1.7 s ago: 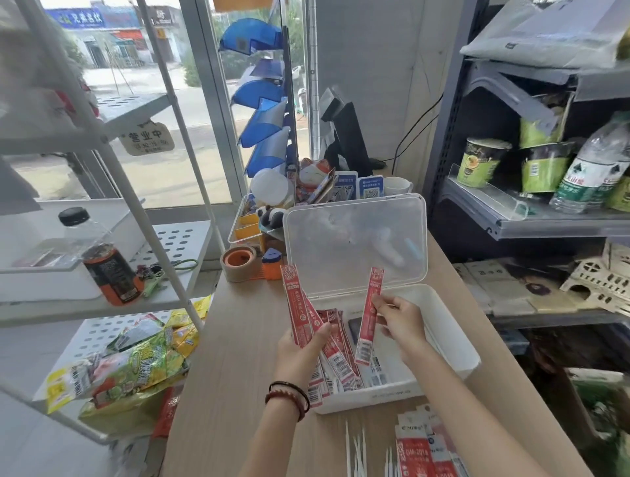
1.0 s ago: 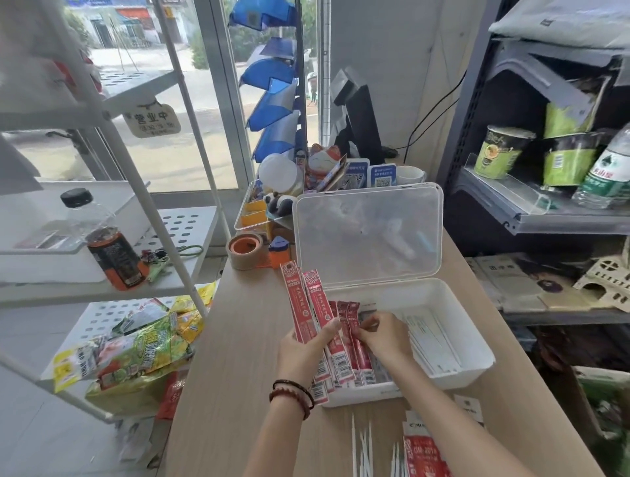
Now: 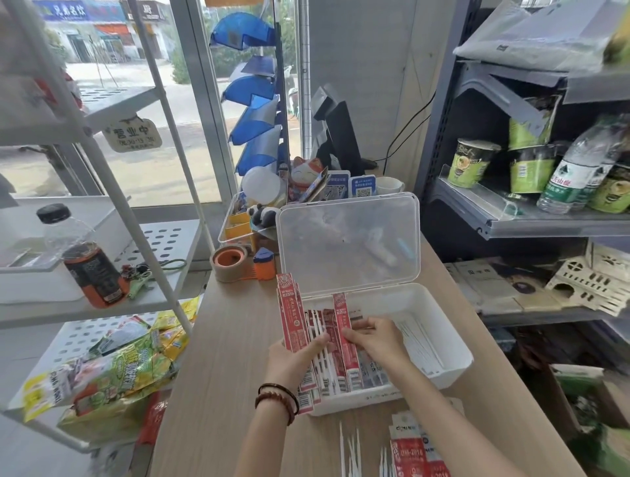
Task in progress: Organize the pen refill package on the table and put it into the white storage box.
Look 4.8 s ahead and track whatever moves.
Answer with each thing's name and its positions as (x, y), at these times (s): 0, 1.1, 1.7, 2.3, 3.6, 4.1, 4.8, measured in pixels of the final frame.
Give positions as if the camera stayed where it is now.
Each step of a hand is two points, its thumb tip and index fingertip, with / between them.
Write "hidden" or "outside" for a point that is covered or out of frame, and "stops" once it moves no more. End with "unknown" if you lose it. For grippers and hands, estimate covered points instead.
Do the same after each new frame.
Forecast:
bunch of narrow red refill packets: (296, 334) (336, 321) (342, 319) (333, 322) (341, 317) stops
thin white pen refill: hidden (370, 344) (394, 338) (402, 343) hidden hidden hidden
thin white pen refill: hidden hidden (373, 332) (363, 328) (398, 347) hidden hidden
thin white pen refill: hidden hidden hidden hidden hidden (368, 337) (390, 346)
left hand: (331, 336)/(325, 338) (364, 322)/(368, 323) (373, 320)/(371, 321) (362, 321)/(363, 324) (371, 325)/(364, 325) (367, 319)/(368, 327) (365, 318)/(368, 319)
right hand: (340, 331)/(347, 327) (363, 332)/(370, 322) (391, 332)/(399, 329) (396, 331)/(401, 334) (404, 348)/(402, 339) (366, 336)/(376, 334) (381, 346)/(388, 344)

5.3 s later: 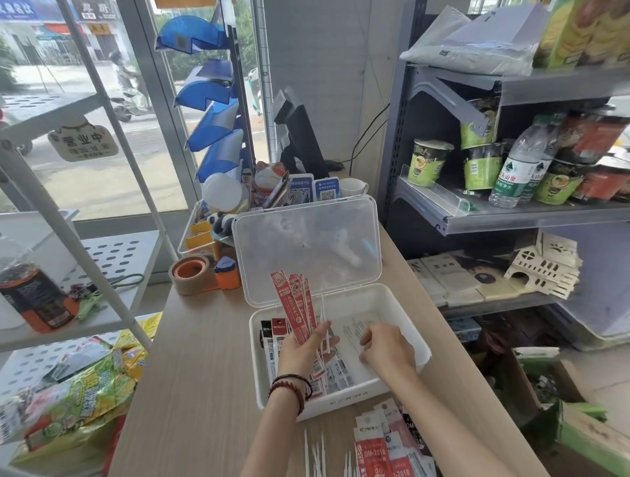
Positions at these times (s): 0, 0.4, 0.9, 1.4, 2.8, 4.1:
bunch of narrow red refill packets: (301, 322) (307, 324) (302, 323) (299, 324) (292, 329) (276, 338)
thin white pen refill: (325, 325) (330, 342) (353, 342) (362, 345) hidden hidden
thin white pen refill: hidden hidden hidden (334, 340) (360, 351) hidden
left hand: (329, 324)/(332, 326) (333, 321)/(334, 325) (327, 323)/(330, 328) (325, 327)/(328, 327) (315, 323)/(323, 324) (304, 331)/(304, 324)
right hand: (365, 352)/(363, 342) (327, 334)/(337, 330) (343, 340)/(351, 339) (351, 335)/(362, 341) (358, 350)/(363, 345) (342, 353)/(343, 349)

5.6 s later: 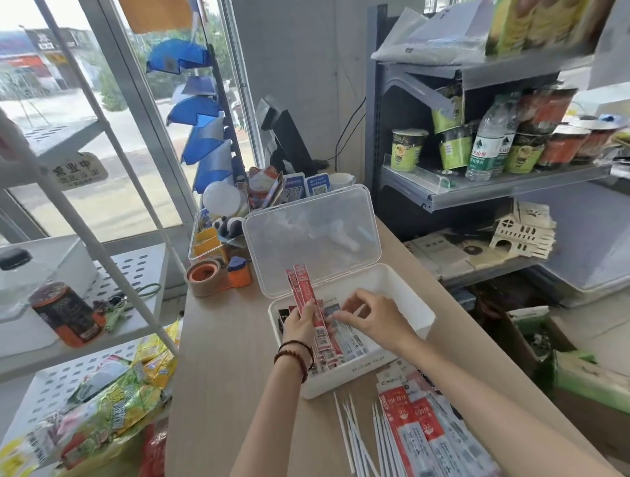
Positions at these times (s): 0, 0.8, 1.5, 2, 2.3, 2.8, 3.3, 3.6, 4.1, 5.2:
bunch of narrow red refill packets: (310, 313) (294, 315) (294, 323) (306, 325) (296, 325) (290, 326) (293, 328) (297, 322) (295, 321) (291, 325)
narrow red refill packet: hidden (319, 291) (327, 331) (331, 335) (331, 335) (331, 335) (331, 335) hidden hidden hidden
narrow red refill packet: hidden hidden (301, 321) (319, 316) (341, 309) (334, 329) (333, 326) (329, 331) (326, 333) hidden
left hand: (311, 302)/(323, 310) (301, 312)/(301, 307) (299, 311)/(299, 311) (324, 316)/(319, 317) (304, 313)/(311, 322) (296, 311)/(301, 324) (290, 319)/(303, 327) (299, 317)/(305, 317) (300, 313)/(300, 310) (309, 313)/(305, 319)
right hand: (332, 314)/(344, 312) (317, 296)/(316, 294) (318, 340)/(319, 332) (319, 312)/(320, 317) (340, 293)/(338, 298) (326, 316)/(323, 313) (324, 318)/(320, 305) (326, 347)/(319, 308) (325, 345)/(328, 324) (325, 320)/(329, 304)

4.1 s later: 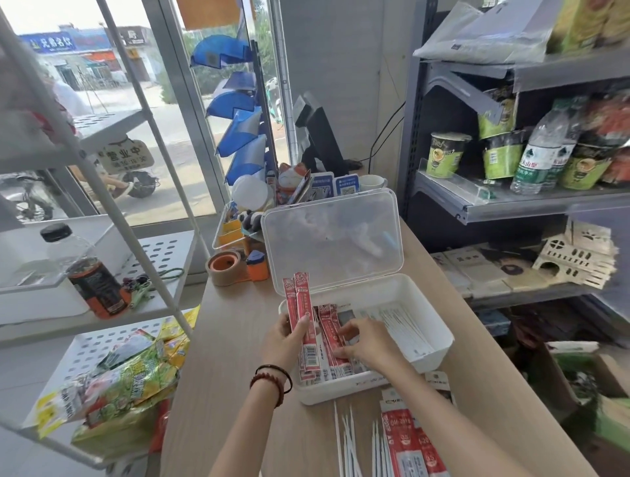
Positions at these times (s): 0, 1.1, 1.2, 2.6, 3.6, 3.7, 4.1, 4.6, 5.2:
bunch of narrow red refill packets: (302, 323) (297, 327) (296, 326) (301, 326) (316, 325) (325, 318) (334, 328) (331, 333) (331, 335)
narrow red refill packet: hidden (311, 320) (310, 320) (332, 333) (338, 345) (338, 345) hidden hidden hidden
left hand: (308, 315)/(309, 312) (317, 317)/(313, 322) (317, 316)/(311, 319) (306, 315)/(313, 321) (317, 313)/(320, 319) (324, 313)/(326, 322) (314, 322)/(318, 316) (283, 334)/(280, 322) (262, 430)/(252, 409)
right hand: (331, 352)/(337, 330) (333, 326)/(339, 310) (329, 338)/(330, 313) (331, 335)/(338, 320) (320, 328)/(328, 320) (322, 327)/(328, 319) (341, 322)/(328, 308) (328, 339)/(322, 321) (351, 431)/(350, 421)

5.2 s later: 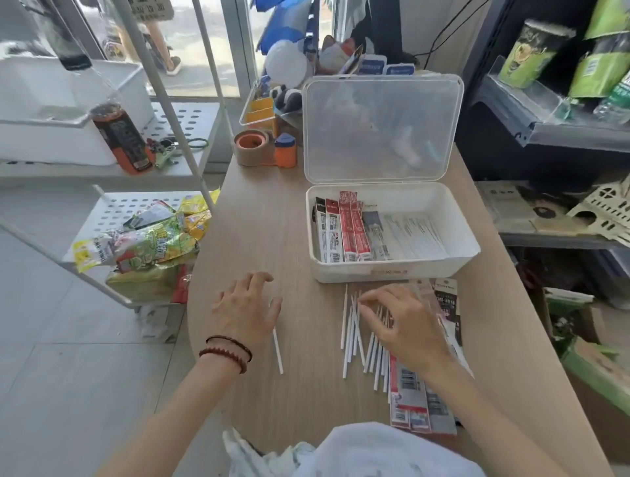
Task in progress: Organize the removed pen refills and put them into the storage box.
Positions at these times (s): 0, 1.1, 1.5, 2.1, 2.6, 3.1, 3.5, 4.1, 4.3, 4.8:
stack of wide refill packages: (425, 364) (423, 363) (431, 359) (416, 347) (401, 352) (407, 352) (415, 349) (393, 324) (375, 300) (332, 237)
black-topped refill package: (448, 313) (451, 317) hidden hidden hidden hidden hidden hidden hidden (391, 204)
left hand: (279, 292)/(270, 275) (416, 344)/(402, 315) (446, 358)/(417, 313) (451, 368)/(420, 320) (404, 360)/(402, 324) (424, 368)/(413, 335) (431, 361)/(419, 329) (405, 332)/(393, 306) (388, 306)/(375, 283) (354, 234)/(337, 221)
right hand: (360, 307)/(360, 300) (436, 346)/(457, 325) (440, 338)/(445, 329) (433, 330)/(416, 327) (411, 345)/(420, 320) (414, 347)/(425, 338) (445, 327)/(440, 332) (420, 300)/(414, 304) (400, 285)/(398, 289) (369, 207)/(381, 218)

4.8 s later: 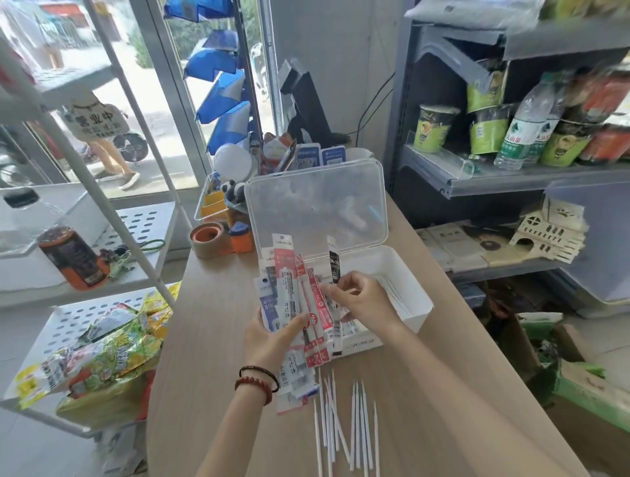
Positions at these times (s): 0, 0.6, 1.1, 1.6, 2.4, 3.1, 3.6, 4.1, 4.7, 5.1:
stack of wide refill packages: (289, 323) (275, 318) (282, 305) (297, 296) (292, 296) stops
black-topped refill package: (338, 280) (334, 287) (337, 304) (343, 310) stops
narrow red refill packet: hidden hidden hidden (319, 294) (337, 278) (329, 314) hidden hidden hidden hidden
narrow red refill packet: hidden hidden hidden hidden hidden hidden (307, 291) (318, 275) (319, 285) (318, 302)
left hand: (311, 314)/(294, 302) (294, 314)/(280, 303) (302, 300)/(287, 291) (319, 295)/(301, 280) (314, 294)/(297, 279) (314, 294)/(296, 280) stops
right hand: (320, 285)/(334, 292) (336, 289)/(337, 285) (338, 304)/(340, 293) (322, 292)/(322, 288) (331, 286)/(340, 287) (318, 292)/(318, 293) (310, 291)/(309, 288) (324, 284)/(326, 289) (317, 289)/(319, 280) (312, 310)/(312, 288)

